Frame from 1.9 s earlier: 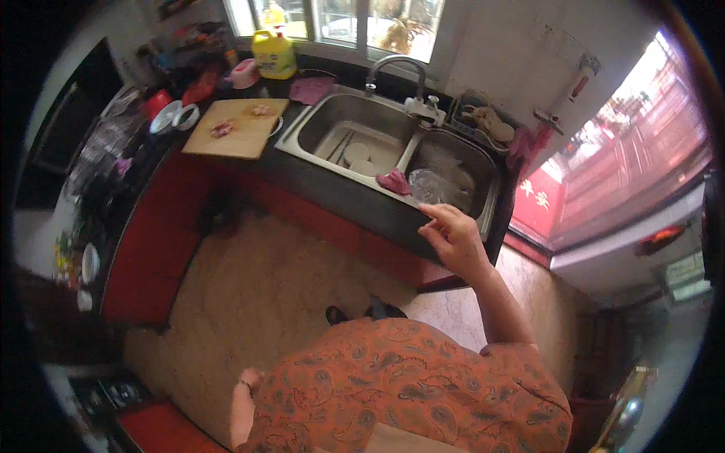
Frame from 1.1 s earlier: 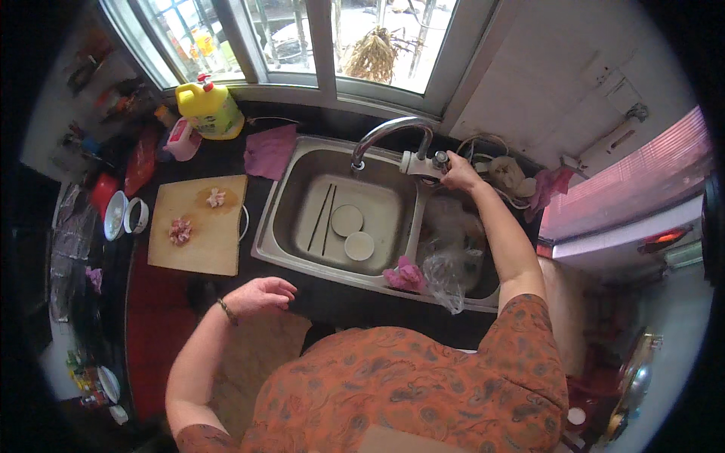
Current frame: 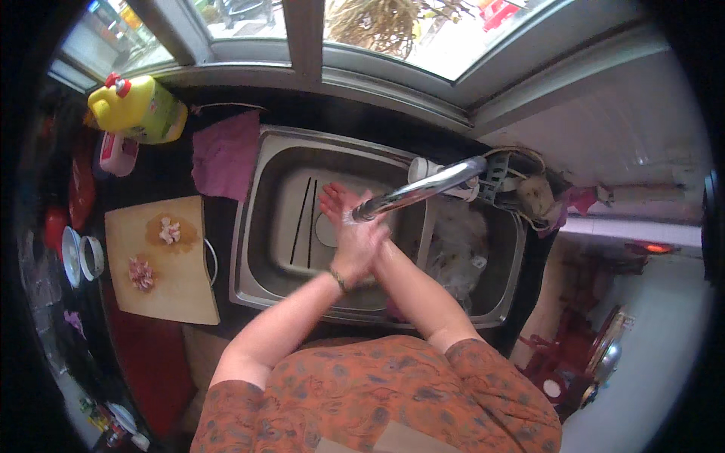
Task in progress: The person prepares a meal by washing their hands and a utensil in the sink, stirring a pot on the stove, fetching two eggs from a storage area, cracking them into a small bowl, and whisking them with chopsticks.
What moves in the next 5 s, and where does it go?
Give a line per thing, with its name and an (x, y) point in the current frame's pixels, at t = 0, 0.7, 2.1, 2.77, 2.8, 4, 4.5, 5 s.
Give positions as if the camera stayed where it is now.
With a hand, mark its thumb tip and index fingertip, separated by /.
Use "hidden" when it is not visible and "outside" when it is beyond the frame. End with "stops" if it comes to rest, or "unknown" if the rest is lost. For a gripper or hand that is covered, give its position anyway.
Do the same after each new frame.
faucet handle: hidden hidden hidden hidden hidden (472, 173) (471, 148) hidden
left hand: (384, 231)/(380, 219) (363, 191)/(345, 184) (389, 231)/(368, 212) (363, 209)/(362, 179) (363, 211)/(365, 182) (347, 292)/(346, 275) (245, 373)/(238, 369) (260, 426)/(261, 425)
right hand: (350, 192)/(335, 184) (357, 205)/(338, 199) (361, 184)/(360, 196) (334, 211)/(344, 193) (332, 206)/(345, 187) (472, 176)/(483, 171) (470, 150)/(484, 146) (313, 227)/(324, 199)

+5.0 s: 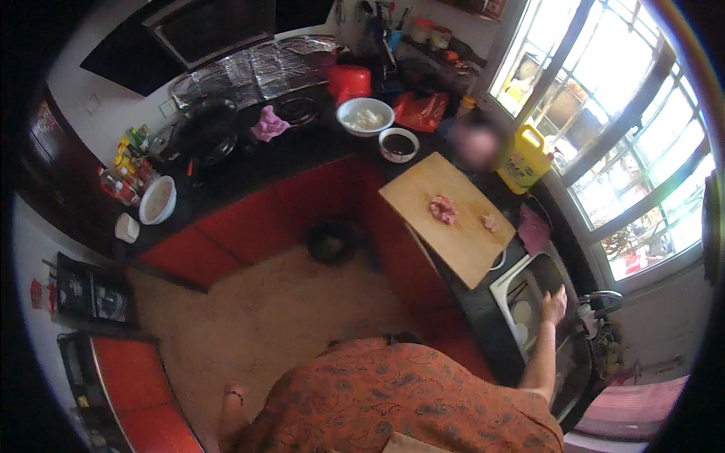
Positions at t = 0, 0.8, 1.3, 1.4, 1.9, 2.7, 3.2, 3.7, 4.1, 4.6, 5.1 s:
black wok lid: (206, 127) (206, 127) (216, 131) (208, 132) (301, 113) (295, 111) stops
wok with red and black handle: (212, 148) (212, 148) (212, 148) (212, 148) (212, 148) (212, 148) (203, 131) stops
stove knob: hidden (244, 149) (244, 149) (244, 149) (244, 149) (244, 149) (250, 159) (256, 161) (255, 161) (250, 153) (247, 153)
metal spatula: hidden (188, 154) (188, 154) (188, 154) (188, 154) (188, 154) (188, 154) (188, 154) (190, 153) (190, 133) (175, 142)
left hand: (249, 385)/(246, 385) (232, 346)/(230, 351) (212, 310)/(210, 315) (210, 319)/(208, 323) (211, 347)/(209, 349) (173, 208)/(176, 209) (195, 184)/(204, 189) (190, 195)/(190, 198) (180, 168)/(173, 172) (184, 142)/(177, 145) (155, 167)/(162, 166)
right hand: (547, 293)/(564, 284) (215, 118)/(215, 106) (201, 116)/(202, 114) (202, 112)/(202, 112) (300, 95)/(302, 92) (257, 136)/(267, 136) (249, 164)/(260, 164) (264, 167)/(267, 166) (264, 168)/(264, 167) (252, 161)/(257, 157) (368, 180)/(368, 188)

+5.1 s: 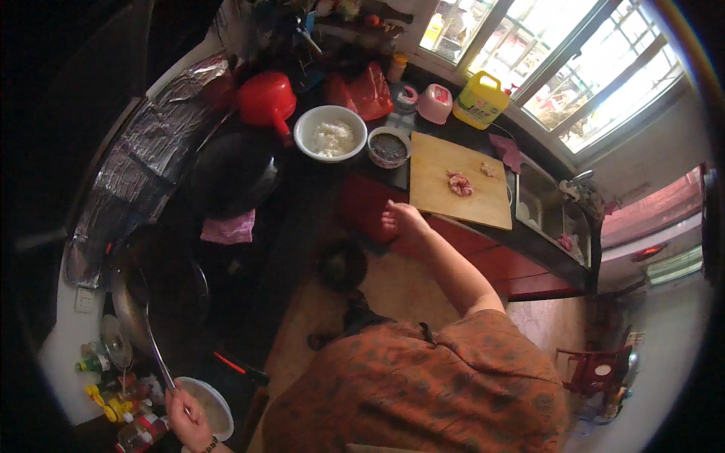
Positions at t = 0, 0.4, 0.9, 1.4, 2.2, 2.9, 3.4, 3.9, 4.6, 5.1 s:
metal spatula: (152, 340) (150, 365) (185, 361) (203, 365) (200, 382) (209, 413) (214, 408) (208, 401) (203, 423) (170, 441)
small white bowl with dark rim: (389, 147) (389, 149) (391, 153) (422, 153) (437, 250) (418, 276) (409, 280) (401, 281) (386, 322) (222, 325)
left hand: (173, 392)/(176, 381) (194, 418)/(208, 435) (236, 414)/(251, 420) (243, 406)/(237, 392) (278, 438)/(272, 424) (285, 452)/outside (291, 449)/(281, 438) (295, 446)/(278, 438) outside outside
right hand: (387, 202)/(386, 208) (391, 163)/(388, 165) (397, 171)/(394, 167) (441, 173)/(398, 163) (467, 224)/(368, 185) (467, 250)/(358, 217) (488, 254)/(371, 235) (480, 250)/(375, 254) (485, 270)/(355, 259) (259, 275)/(237, 274)

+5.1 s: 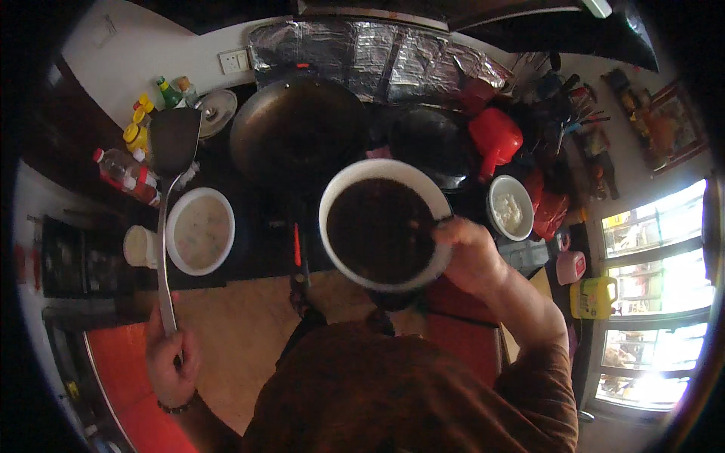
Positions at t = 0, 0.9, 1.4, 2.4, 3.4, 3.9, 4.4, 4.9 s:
metal spatula: (163, 221) (132, 253) (139, 244) (268, 153) (261, 151) (241, 110) (212, 180) (228, 202)
small white bowl with dark rim: (384, 226) (304, 119) (279, 73) (411, 162) (524, 254) (536, 284) (532, 256) (535, 252)
left hand: (169, 334)/(173, 293) (148, 337)/(149, 310) (157, 336)/(153, 307) (231, 188)/(244, 164) (228, 181)/(236, 160) (210, 176)/(207, 160) (190, 232)/(179, 204) (220, 272)/(209, 243)
right hand: (442, 234)/(412, 211) (316, 118)/(327, 93) (313, 98)/(297, 53) (469, 206)/(449, 187) (501, 265)/(485, 253) (506, 288)/(504, 280) (512, 266)/(506, 262) (523, 257)/(519, 253)

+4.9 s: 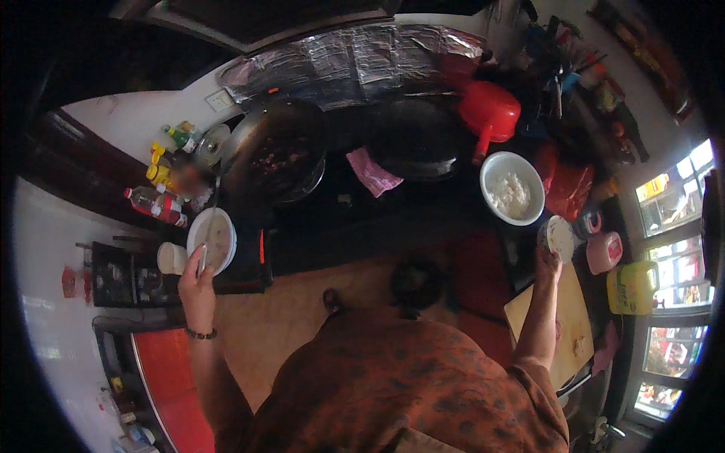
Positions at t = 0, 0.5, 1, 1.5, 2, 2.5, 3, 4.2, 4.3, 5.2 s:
metal spatula: (212, 215) (240, 196) (244, 191) (239, 172) (244, 154) (253, 145) (179, 141) (543, 241) stops
left hand: (208, 268)/(200, 246) (223, 227)/(225, 209) (221, 222)/(228, 207) (217, 201)/(224, 184) (227, 178)/(232, 165) (231, 172)/(240, 159) (169, 197)/(165, 173) (522, 239)/(520, 240) (523, 238)/(521, 239) (512, 226)/(497, 235)
right hand: (551, 246)/(548, 242) (559, 249)/(552, 245) (533, 299)/(528, 299) (531, 310)/(526, 308) (530, 319)/(524, 318) (531, 320)/(525, 319) (507, 282)/(502, 275) (494, 388)/(491, 384) (493, 389)/(490, 384) (505, 349)/(501, 345)

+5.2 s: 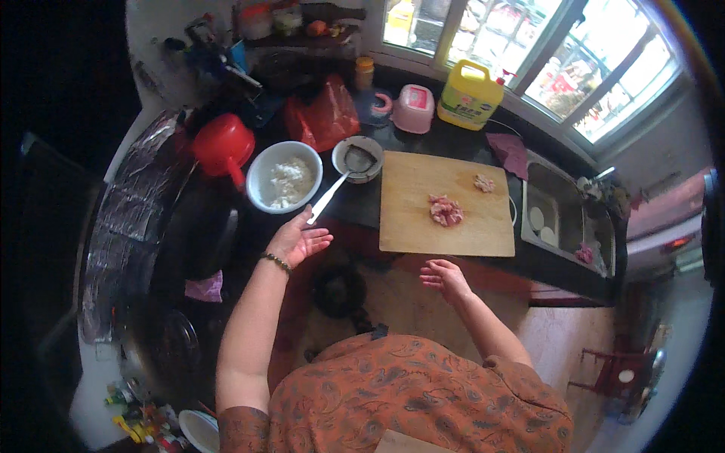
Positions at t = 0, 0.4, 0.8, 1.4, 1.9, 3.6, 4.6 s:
left hand: (307, 206)/(313, 219) (289, 261)/(301, 265) (259, 384)/(267, 376) (266, 445)/(265, 437) (236, 440)/(235, 431) (223, 433)/(222, 424) outside/(183, 439)
right hand: (431, 263)/(426, 262) (408, 268)/(404, 267) (359, 274)/(355, 270) (318, 297)/(309, 289) (327, 326)/(324, 320) unknown

